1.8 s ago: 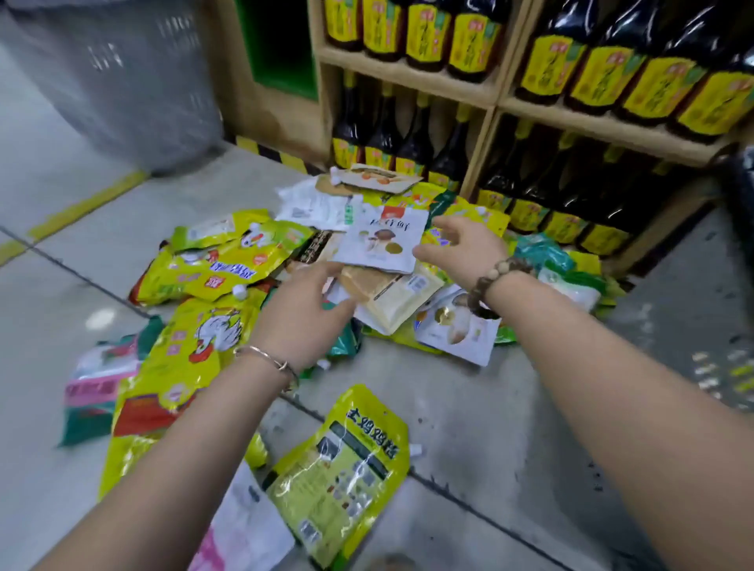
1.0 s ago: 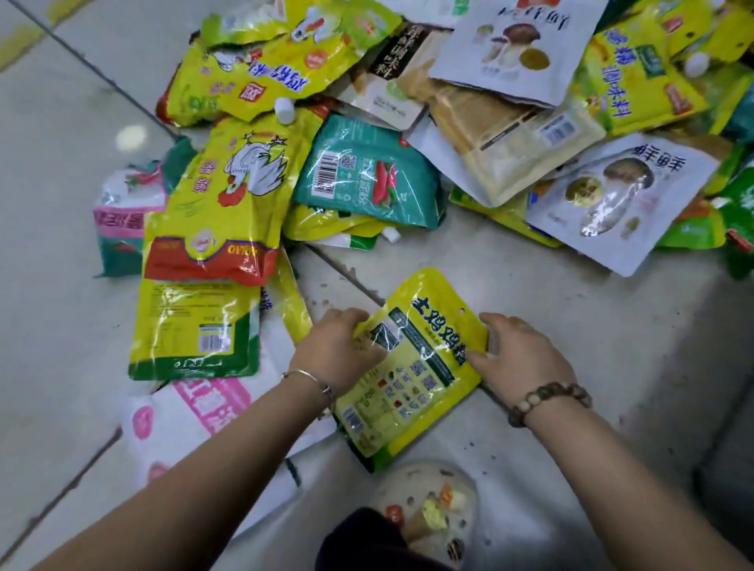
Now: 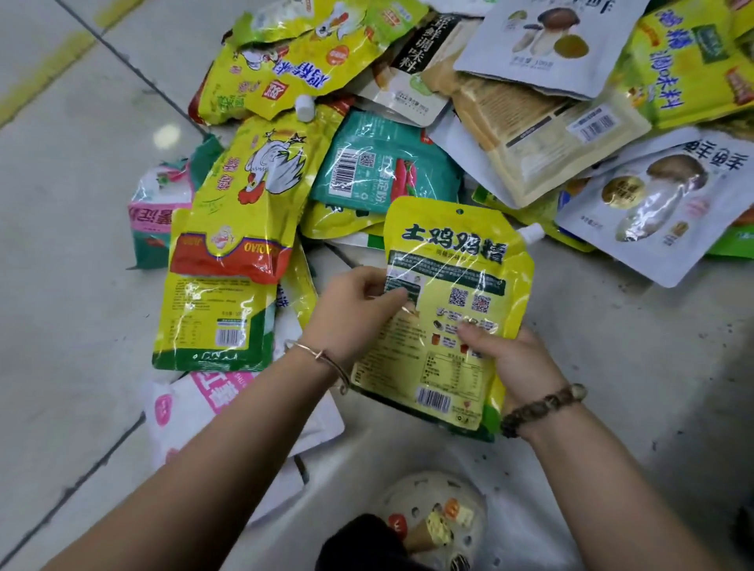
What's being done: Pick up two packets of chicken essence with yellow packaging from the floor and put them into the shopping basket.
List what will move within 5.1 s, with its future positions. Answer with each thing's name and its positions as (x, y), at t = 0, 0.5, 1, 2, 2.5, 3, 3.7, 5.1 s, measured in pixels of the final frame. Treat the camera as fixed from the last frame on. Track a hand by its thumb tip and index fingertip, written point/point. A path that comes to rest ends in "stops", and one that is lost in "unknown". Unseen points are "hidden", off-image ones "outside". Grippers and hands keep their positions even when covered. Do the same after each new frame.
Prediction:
yellow and green spouted chicken essence pouch: (448, 312) (453, 311) (466, 308) outside hidden hidden hidden outside
yellow and red rooster packet: (251, 194) (265, 191) (280, 211) (433, 216) outside hidden hidden outside
left hand: (405, 289)/(404, 292) (266, 149)/(237, 181) (282, 177)/(240, 199) (445, 165)/(369, 102) unknown
right hand: (449, 326)/(453, 310) (450, 317)/(465, 304) (464, 313)/(477, 303) (708, 302)/outside unknown

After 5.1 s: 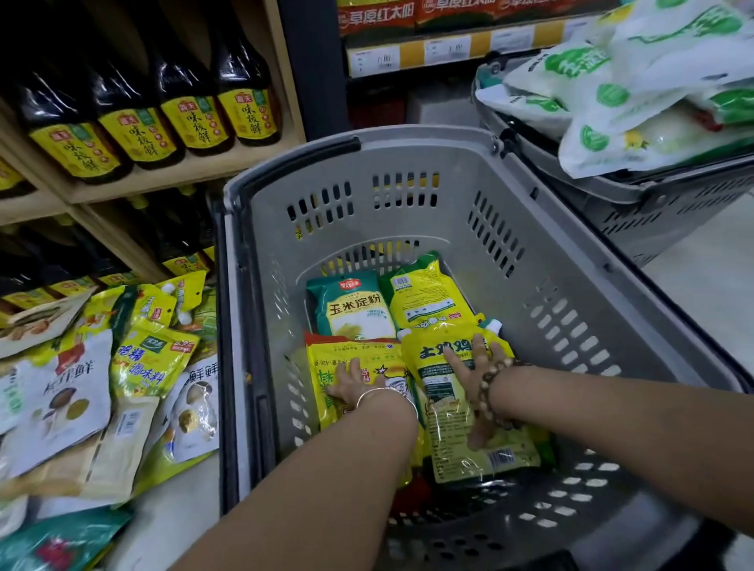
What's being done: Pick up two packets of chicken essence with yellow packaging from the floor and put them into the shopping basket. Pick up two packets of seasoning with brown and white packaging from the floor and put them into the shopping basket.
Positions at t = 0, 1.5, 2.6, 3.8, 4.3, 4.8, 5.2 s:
brown seasoning pouch: hidden (180, 412) (180, 412) (144, 470) (133, 480) (148, 503) (128, 515)
white mushroom pouch with red label: (59, 400) (59, 400) (59, 400) (70, 404) (107, 411) (142, 418) (143, 441)
left hand: (380, 394)/(362, 363) (3, 470)/outside (83, 509)/(64, 499) (84, 519)/(88, 516) (71, 527)/(74, 525) (78, 542)/(83, 534) (73, 560)/(69, 552)
right hand: (472, 447)/(445, 341) (88, 429)/(116, 385) (135, 423)/(178, 424) (105, 401)/(114, 375) unknown

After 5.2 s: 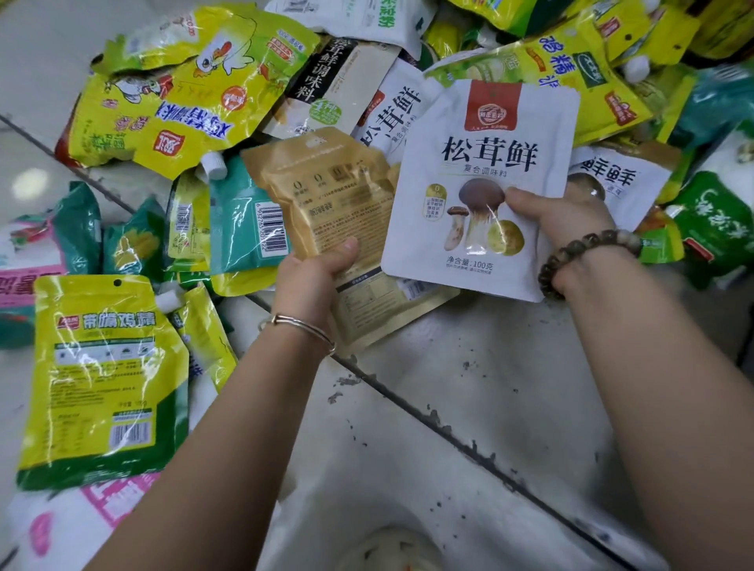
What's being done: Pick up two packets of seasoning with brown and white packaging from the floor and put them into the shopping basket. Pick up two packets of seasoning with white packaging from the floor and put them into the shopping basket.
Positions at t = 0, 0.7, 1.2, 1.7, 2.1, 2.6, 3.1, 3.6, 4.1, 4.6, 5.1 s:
brown seasoning pouch: (348, 235) (340, 170) outside hidden hidden hidden outside outside outside outside hidden
white mushroom pouch with red label: (483, 188) outside hidden hidden hidden hidden outside outside outside outside outside
left hand: (358, 247)/(355, 234) (309, 150)/(307, 129) unknown
right hand: (499, 195)/(507, 179) outside unknown

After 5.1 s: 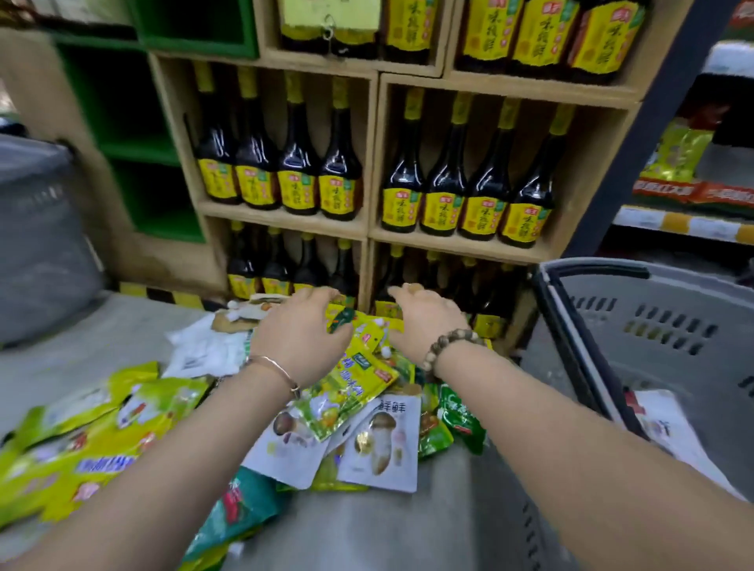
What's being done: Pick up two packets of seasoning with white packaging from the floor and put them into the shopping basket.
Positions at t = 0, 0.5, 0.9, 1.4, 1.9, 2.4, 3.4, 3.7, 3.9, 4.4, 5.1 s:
white mushroom pouch with gold top: (383, 441) (383, 441) (384, 439) (390, 485) (315, 524) (241, 513) (236, 505) (240, 505) (238, 483) (250, 428) (594, 322)
white mushroom pouch with red label: (289, 441) (289, 441) (289, 441) (289, 441) (289, 441) (264, 426) (290, 453) (324, 440) (335, 424) (370, 356) (737, 279)
left hand: (352, 317)/(339, 283) (287, 451)/(280, 426) (302, 484)/(301, 463) (304, 507)/(304, 492) (306, 523)/(303, 513) (230, 517)/(221, 513) (227, 506)/(212, 503) (228, 504)/(215, 497) (230, 480)/(219, 474) (243, 416)/(233, 402) (544, 280)/(543, 255)
right hand: (387, 324)/(386, 283) (355, 437)/(358, 416) (395, 429)/(416, 422) (407, 490)/(416, 489) (337, 504)/(343, 496) (265, 428)/(268, 397) (293, 437)/(311, 419) (330, 411)/(347, 397) (337, 391)/(354, 378) (367, 316)/(378, 309) outside

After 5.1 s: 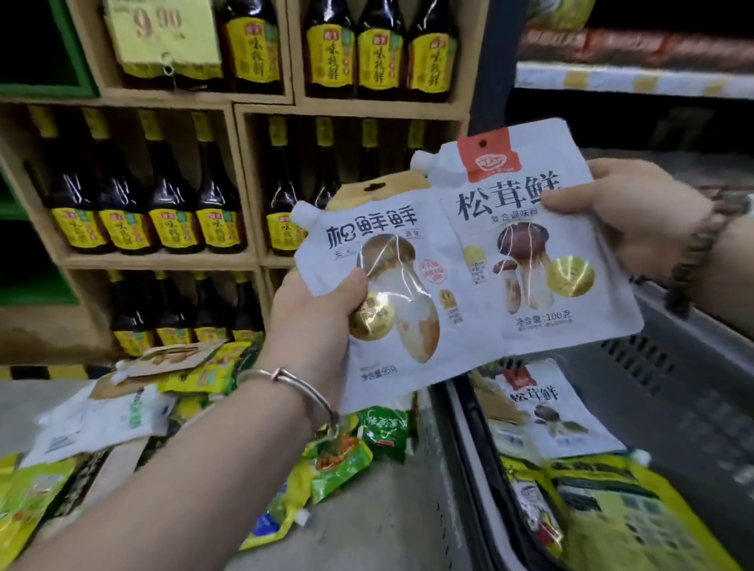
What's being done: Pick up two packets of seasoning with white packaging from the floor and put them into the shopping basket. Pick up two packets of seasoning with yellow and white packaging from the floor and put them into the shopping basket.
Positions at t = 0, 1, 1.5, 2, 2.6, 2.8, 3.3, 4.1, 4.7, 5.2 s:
white mushroom pouch with gold top: (389, 294) (502, 487) (549, 568) (525, 537) (533, 507) stops
white mushroom pouch with red label: (528, 241) (659, 534) (665, 524) (633, 514) (622, 465) stops
yellow seasoning packet with cartoon chick: (258, 411) (258, 411) (258, 411) (258, 411) (258, 411) (258, 411) (258, 411) (265, 418) (248, 427) (160, 480)
white packet with pink lettering: hidden hidden hidden (200, 449) (200, 449) (200, 449) (200, 449) (200, 449) (200, 449) (226, 441)
right hand: (539, 205)/(528, 191) (643, 500)/(643, 480) outside/(586, 463) outside/(578, 469) (521, 413)/(517, 353) (378, 331)/(397, 291) (203, 477)/(225, 434) (279, 461)/(284, 451) (277, 428)/(277, 423) (207, 444)/(250, 414)

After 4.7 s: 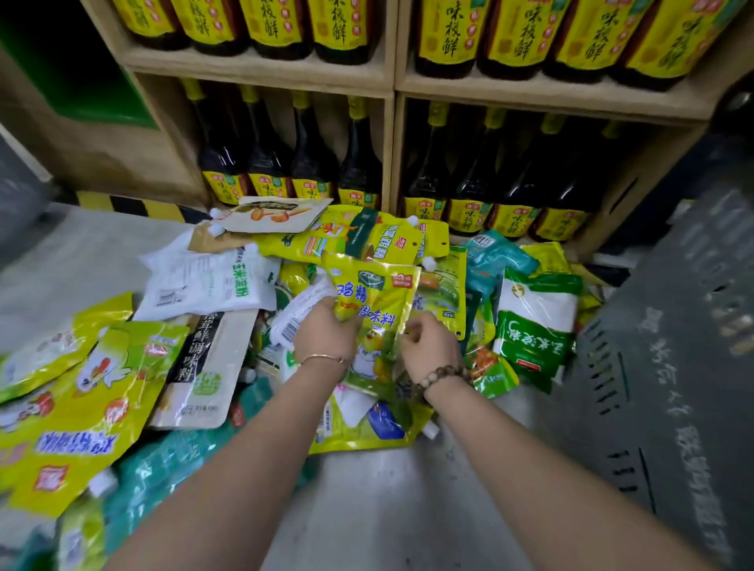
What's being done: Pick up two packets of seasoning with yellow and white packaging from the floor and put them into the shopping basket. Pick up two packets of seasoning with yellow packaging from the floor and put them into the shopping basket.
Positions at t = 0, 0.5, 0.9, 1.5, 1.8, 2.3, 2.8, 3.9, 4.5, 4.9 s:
yellow seasoning packet with cartoon chick: (371, 324) (281, 374) (268, 389) hidden hidden outside (720, 320) (697, 324) outside outside
white packet with pink lettering: (306, 336) (339, 329) (346, 342) hidden hidden outside outside outside outside outside
left hand: (362, 314)/(345, 310) (271, 378)/(251, 373) (266, 388)/(236, 362) unknown
right hand: (407, 332)/(404, 324) (321, 330)/(365, 301) (348, 333)/(360, 325) outside unknown

